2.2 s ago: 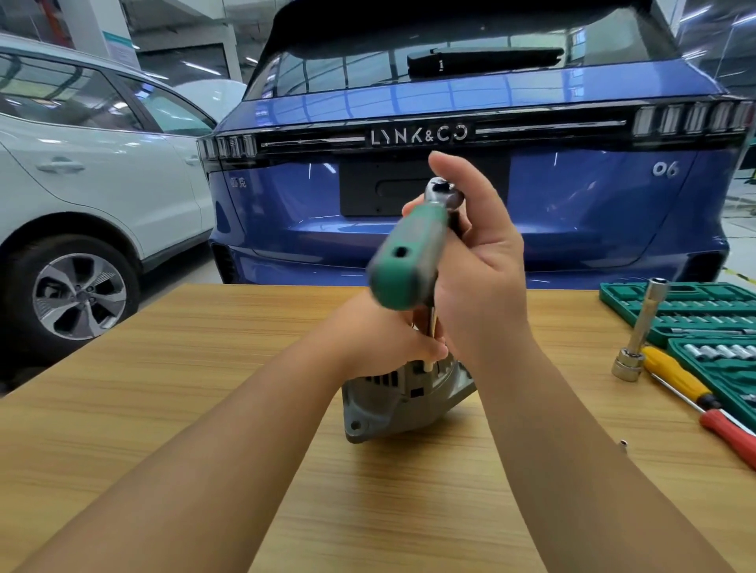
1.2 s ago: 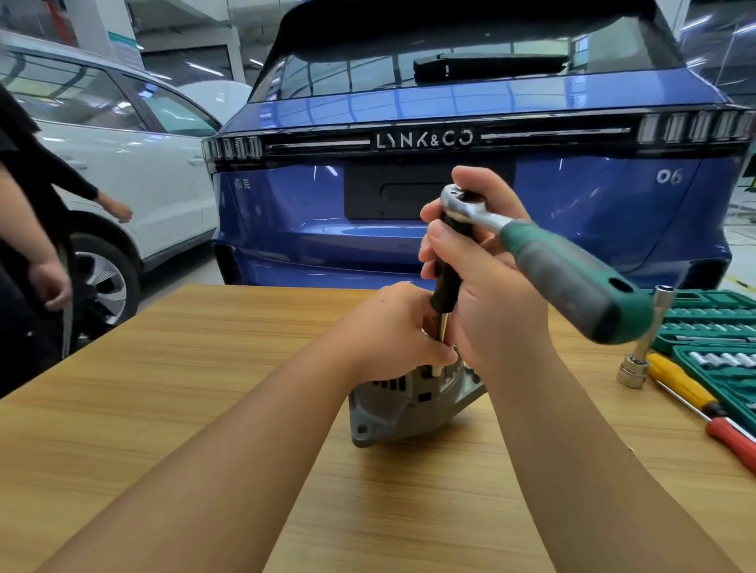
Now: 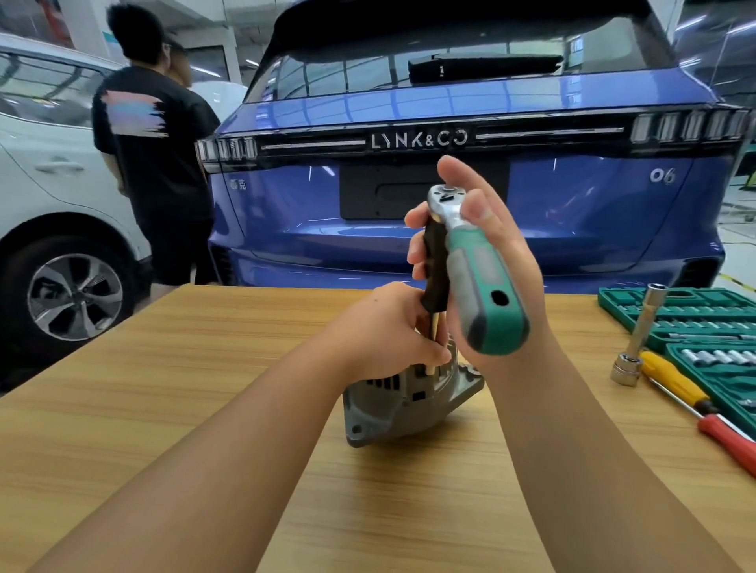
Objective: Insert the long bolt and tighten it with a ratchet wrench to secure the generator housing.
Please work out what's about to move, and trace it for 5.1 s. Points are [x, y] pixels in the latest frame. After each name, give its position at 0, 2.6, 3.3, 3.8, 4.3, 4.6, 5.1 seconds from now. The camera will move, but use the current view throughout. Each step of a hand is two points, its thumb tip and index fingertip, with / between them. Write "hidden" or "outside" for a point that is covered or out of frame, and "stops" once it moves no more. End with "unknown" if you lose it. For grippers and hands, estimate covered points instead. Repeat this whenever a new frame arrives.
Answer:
green-handled ratchet wrench: [470, 254] [558, 242] [394, 262] [445, 254] [350, 255] [553, 186] [362, 239]
right hand: [460, 196]/[431, 166] [414, 221]/[438, 153] [429, 201]/[425, 182] [404, 236]/[414, 171] [408, 215]/[421, 176] [413, 226]/[435, 168] [438, 209]/[431, 176]

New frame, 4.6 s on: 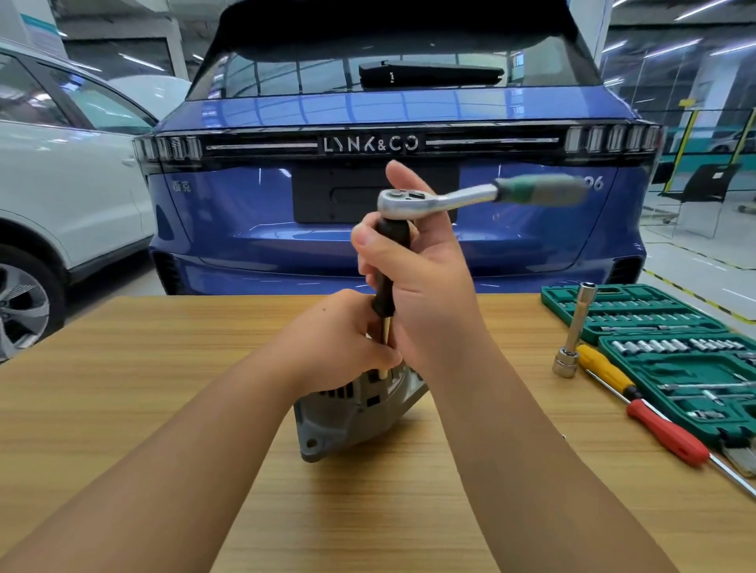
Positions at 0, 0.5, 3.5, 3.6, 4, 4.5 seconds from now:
green-handled ratchet wrench: [487, 193] [301, 245] hidden [332, 180] [367, 246] [329, 181]
black-handled socket driver: [385, 298] [383, 301] [390, 303] [391, 316] [376, 332] [390, 313]
right hand: [356, 232]/[375, 173] [376, 215]/[371, 181] unknown

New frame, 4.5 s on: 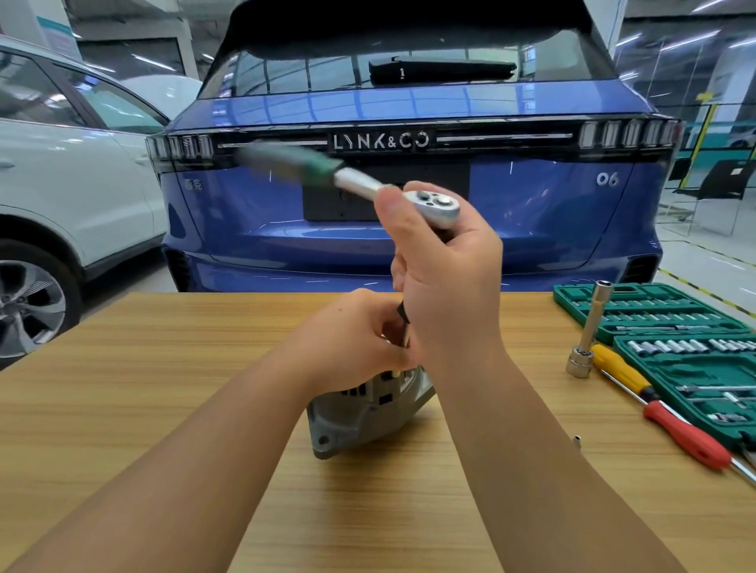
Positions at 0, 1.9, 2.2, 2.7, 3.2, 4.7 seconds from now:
green-handled ratchet wrench: [343, 177] [339, 179] [525, 221] [375, 258] [505, 239] [381, 258]
black-handled socket driver: [403, 311] [410, 300] [392, 298] [401, 296] [398, 297] [405, 296]
left hand: [420, 352]/[420, 345] [416, 351]/[412, 340] [410, 349]/[411, 346] [411, 353]/[404, 331] [411, 351]/[417, 342] [410, 351]/[398, 330]
right hand: [388, 193]/[391, 201] [400, 192]/[400, 205] [376, 218]/[393, 168] [390, 197]/[384, 175] [381, 215]/[398, 167] [405, 202]/[390, 169]

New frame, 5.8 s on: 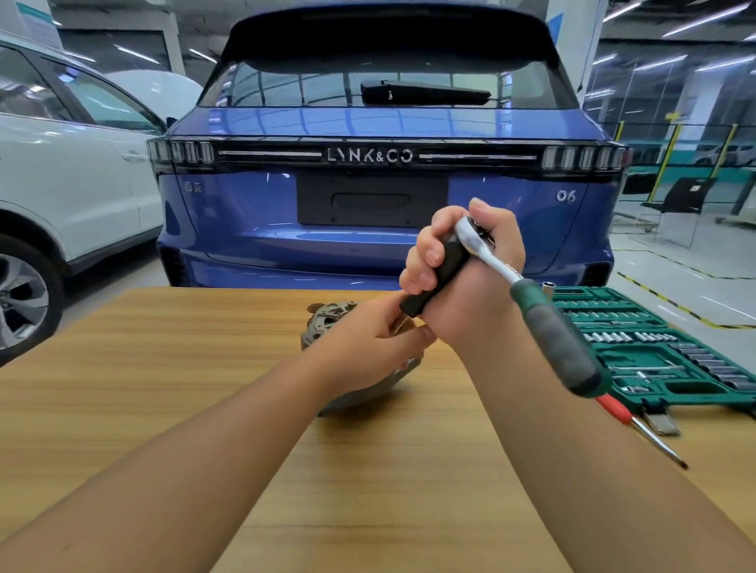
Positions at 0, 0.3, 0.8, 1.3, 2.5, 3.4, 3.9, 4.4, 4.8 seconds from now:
green-handled ratchet wrench: [528, 295] [571, 330] [555, 436] [626, 452] hidden hidden hidden [622, 442] hidden
black-handled socket driver: [419, 295] [436, 311] [423, 369] [442, 378] [500, 390] [563, 401] [560, 387] [572, 371] [577, 447]
left hand: [438, 328]/[432, 330] [432, 325]/[441, 361] [418, 371]/[423, 387] [437, 384]/[434, 409] [499, 392]/[508, 419] [534, 415]/[532, 456] [526, 402]/[521, 438] [494, 397]/[495, 423] [491, 386]/[488, 406]
right hand: [459, 206]/[439, 235] [460, 230]/[446, 274] [480, 329]/[454, 340] [538, 348]/[511, 344] [556, 345]/[537, 357] [595, 332]/[573, 349] [595, 327]/[576, 346] [580, 311]/[566, 327] [541, 395]/[560, 409]

